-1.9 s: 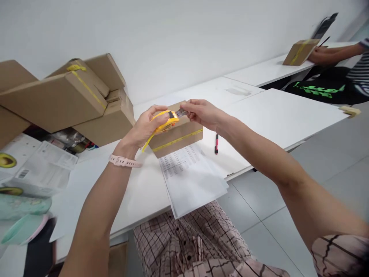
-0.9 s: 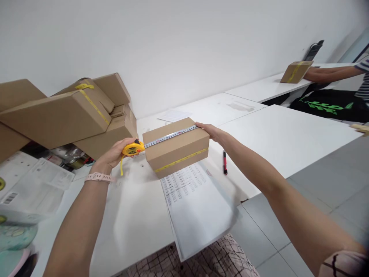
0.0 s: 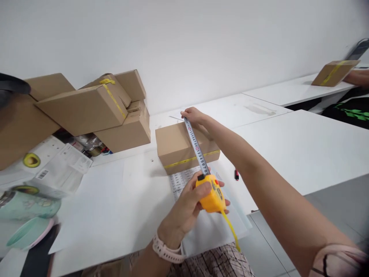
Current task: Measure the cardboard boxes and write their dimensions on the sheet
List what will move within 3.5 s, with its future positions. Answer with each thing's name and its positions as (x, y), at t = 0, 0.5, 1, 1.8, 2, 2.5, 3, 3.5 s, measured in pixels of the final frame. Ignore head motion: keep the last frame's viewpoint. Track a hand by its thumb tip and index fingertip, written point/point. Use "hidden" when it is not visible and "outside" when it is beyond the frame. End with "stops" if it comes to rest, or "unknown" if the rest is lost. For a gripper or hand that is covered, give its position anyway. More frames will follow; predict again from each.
yellow tape measure: (210, 194) (219, 192) (161, 187) (151, 143) (169, 156) (187, 182) (197, 186) (200, 186)
cardboard box with yellow tape: (184, 146) (184, 146) (184, 146) (181, 128) stops
left hand: (211, 184)/(212, 177) (217, 176)/(220, 177) (168, 182)/(161, 174) (153, 135)/(155, 136) (173, 150)/(171, 147) (191, 177)/(189, 174) (201, 184)/(197, 179) (205, 185)/(201, 178)
right hand: (181, 115)/(187, 119) (186, 120)/(189, 124) (216, 109)/(213, 118) (197, 104)/(201, 111) (197, 102)/(194, 107) (189, 99)/(192, 109) (184, 103)/(192, 108) (183, 103)/(193, 108)

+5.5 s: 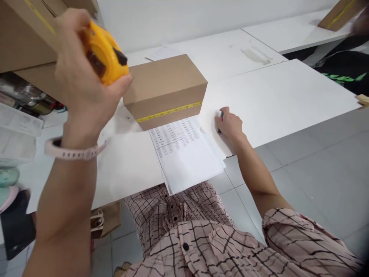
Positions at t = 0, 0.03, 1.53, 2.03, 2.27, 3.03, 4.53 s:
red and black pen: (221, 119) (221, 119) (211, 137) stops
right hand: (217, 117)/(220, 112) (218, 117)/(220, 112) (190, 138)/(198, 142) stops

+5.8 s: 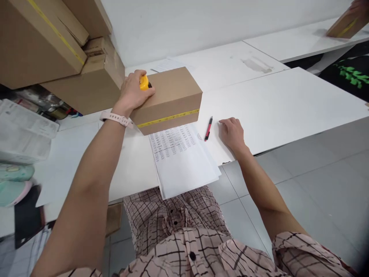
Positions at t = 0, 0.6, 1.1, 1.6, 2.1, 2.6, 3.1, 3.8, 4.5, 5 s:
yellow tape measure: (144, 82) (169, 108) (138, 118) (82, 114) (95, 101) (93, 93) (89, 98) (98, 102) (178, 141) (181, 138)
left hand: (157, 92)/(146, 73) (186, 121)/(178, 83) (153, 129)/(139, 89) (88, 104)/(86, 100) (103, 92)/(100, 89) (111, 86)/(112, 89) (106, 90)/(110, 96) (106, 91)/(110, 97) (174, 121)/(180, 128) (173, 112)/(182, 124)
right hand: (225, 125)/(218, 123) (188, 92)/(180, 103) (140, 92)/(152, 108) (200, 51)/(207, 62) (182, 72)/(188, 79) (188, 97)/(180, 78) (192, 95)/(185, 87) (185, 75)/(193, 81) (142, 57)/(155, 65) (149, 68)/(157, 73)

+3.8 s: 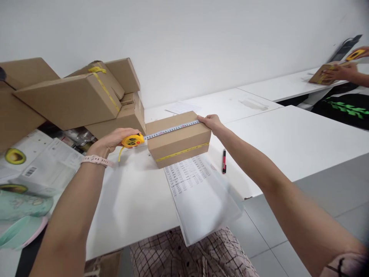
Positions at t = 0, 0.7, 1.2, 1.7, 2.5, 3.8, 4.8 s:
yellow tape measure: (133, 141) (200, 175) (202, 173) (154, 181) (169, 165) (195, 196) (213, 249)
cardboard box with yellow tape: (178, 138) (178, 138) (178, 138) (178, 138) (177, 128) (176, 129) (176, 141)
left hand: (142, 133)/(141, 136) (203, 160)/(203, 164) (201, 152)/(205, 160) (156, 174)/(153, 168) (172, 156)/(169, 154) (198, 189)/(197, 184) (225, 267)/(220, 234)
right hand: (200, 118)/(207, 122) (169, 108)/(177, 112) (172, 114)/(178, 117) (210, 107)/(204, 114) (191, 104)/(185, 106) (189, 107)/(180, 104) (262, 135)/(244, 144)

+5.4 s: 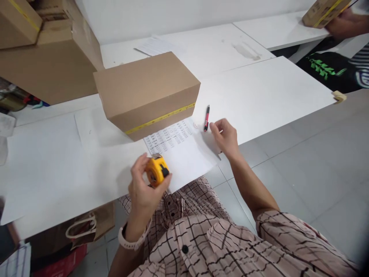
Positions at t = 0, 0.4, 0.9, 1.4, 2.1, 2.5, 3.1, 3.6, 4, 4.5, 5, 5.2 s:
yellow tape measure: (157, 171) (92, 130) (130, 75) (131, 76) (124, 76) stops
red and black pen: (206, 119) (210, 115) (217, 110) (206, 136) (204, 129) stops
left hand: (169, 173)/(145, 153) (117, 137)/(64, 110) (146, 82)/(125, 57) (147, 87)/(131, 63) (195, 163)/(189, 147) stops
right hand: (210, 123)/(213, 130) (206, 114)/(207, 110) (219, 109)/(216, 104) (191, 135)/(188, 136) (187, 132)/(194, 135) stops

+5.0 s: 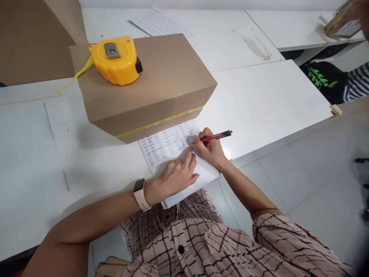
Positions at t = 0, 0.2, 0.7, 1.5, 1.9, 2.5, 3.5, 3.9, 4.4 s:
yellow tape measure: (116, 60) (116, 60) (116, 60) (116, 60) (116, 60) (128, 60) outside outside (20, 101)
red and black pen: (214, 137) (213, 137) (214, 136) (227, 135) (218, 133) stops
left hand: (195, 173)/(192, 155) (196, 173)/(192, 155) (195, 173)/(192, 155) (196, 173)/(193, 156) (186, 152)/(189, 147) (156, 77)/(118, 30) unknown
right hand: (194, 138)/(202, 143) (193, 138)/(201, 142) (194, 137)/(202, 142) (213, 127)/(212, 127) (226, 126)/(215, 116) (235, 124)/(226, 115) (228, 35)/(235, 43) (197, 55)/(199, 63) (186, 56)/(193, 71)

